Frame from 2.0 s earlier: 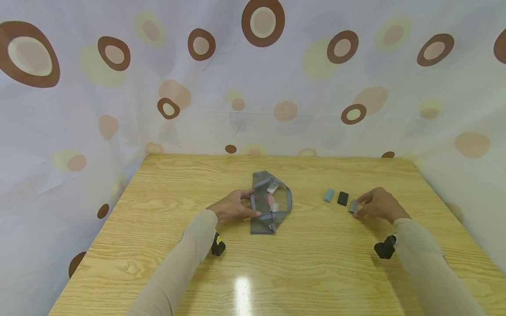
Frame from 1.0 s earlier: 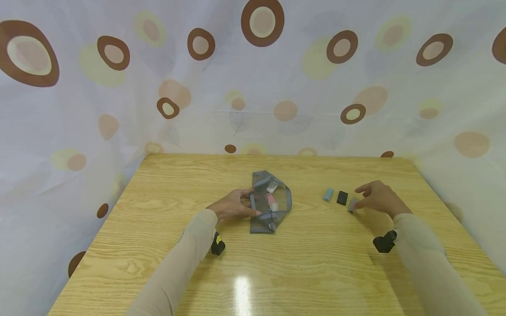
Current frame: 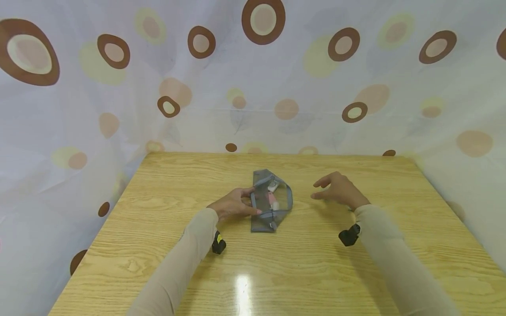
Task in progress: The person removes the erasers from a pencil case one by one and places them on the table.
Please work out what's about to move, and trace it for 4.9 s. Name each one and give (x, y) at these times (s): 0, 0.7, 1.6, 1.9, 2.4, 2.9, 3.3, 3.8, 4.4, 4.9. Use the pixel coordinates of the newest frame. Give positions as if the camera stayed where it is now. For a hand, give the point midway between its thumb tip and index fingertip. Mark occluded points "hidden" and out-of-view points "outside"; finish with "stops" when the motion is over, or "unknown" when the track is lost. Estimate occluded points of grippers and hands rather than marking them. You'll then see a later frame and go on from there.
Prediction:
right hand: (316, 189) (298, 193) (286, 197) (283, 199) (281, 201) stops

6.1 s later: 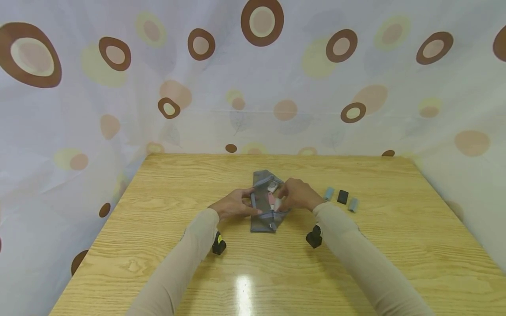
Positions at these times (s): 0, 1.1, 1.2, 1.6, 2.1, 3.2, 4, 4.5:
pale pinkish-white eraser: (277, 204) (278, 205) (278, 205) (278, 203) (281, 198) (304, 192) (323, 197) (329, 202)
right hand: (283, 202) (284, 204) (284, 204) (284, 202) (286, 198) (308, 191) (325, 196) (332, 203)

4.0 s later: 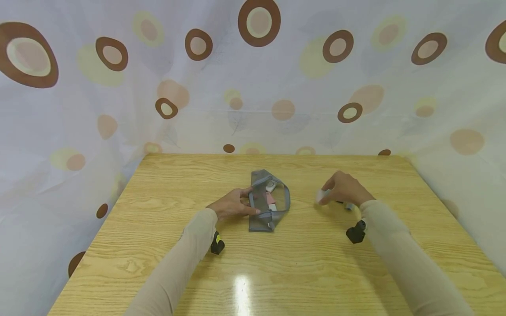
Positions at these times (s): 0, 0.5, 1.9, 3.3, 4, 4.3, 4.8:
pale pinkish-white eraser: (320, 196) (326, 201) (328, 206) stops
right hand: (322, 195) (329, 202) (330, 210) (331, 211) (321, 195) (311, 194) (296, 196)

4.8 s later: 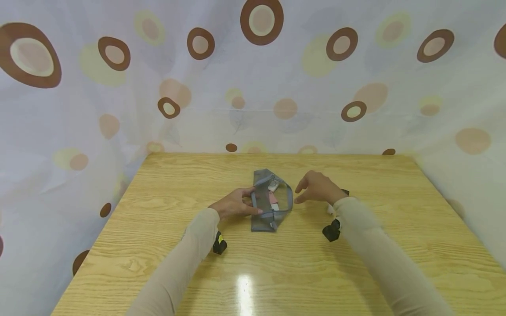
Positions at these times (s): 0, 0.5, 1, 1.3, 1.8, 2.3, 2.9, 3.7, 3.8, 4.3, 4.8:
right hand: (299, 196) (285, 201) (283, 204) stops

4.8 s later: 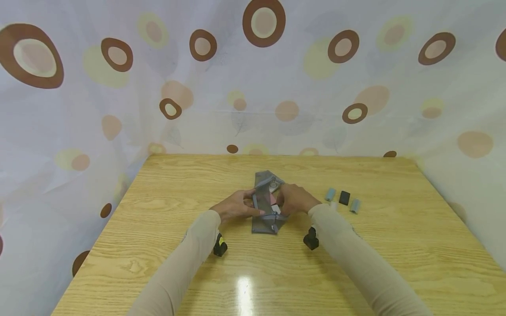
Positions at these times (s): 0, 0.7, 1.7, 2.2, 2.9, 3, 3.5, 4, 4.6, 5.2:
white eraser: (276, 209) (277, 208) (287, 197) (304, 191) (319, 199) (320, 201) (321, 206) stops
right hand: (286, 207) (284, 207) (291, 198) (306, 193) (322, 200) (323, 202) (324, 209) (327, 212) stops

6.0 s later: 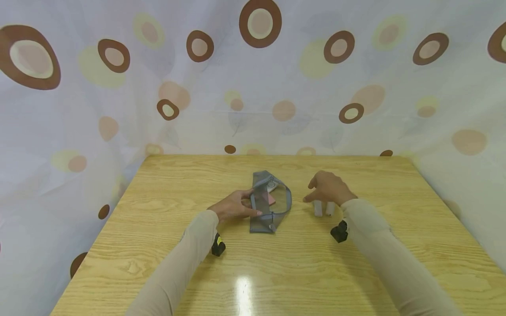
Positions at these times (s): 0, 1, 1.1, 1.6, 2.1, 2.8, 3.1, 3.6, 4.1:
right hand: (309, 193) (282, 198) (281, 199) (279, 201) (278, 203) (276, 203) (274, 203) (275, 203) (278, 199)

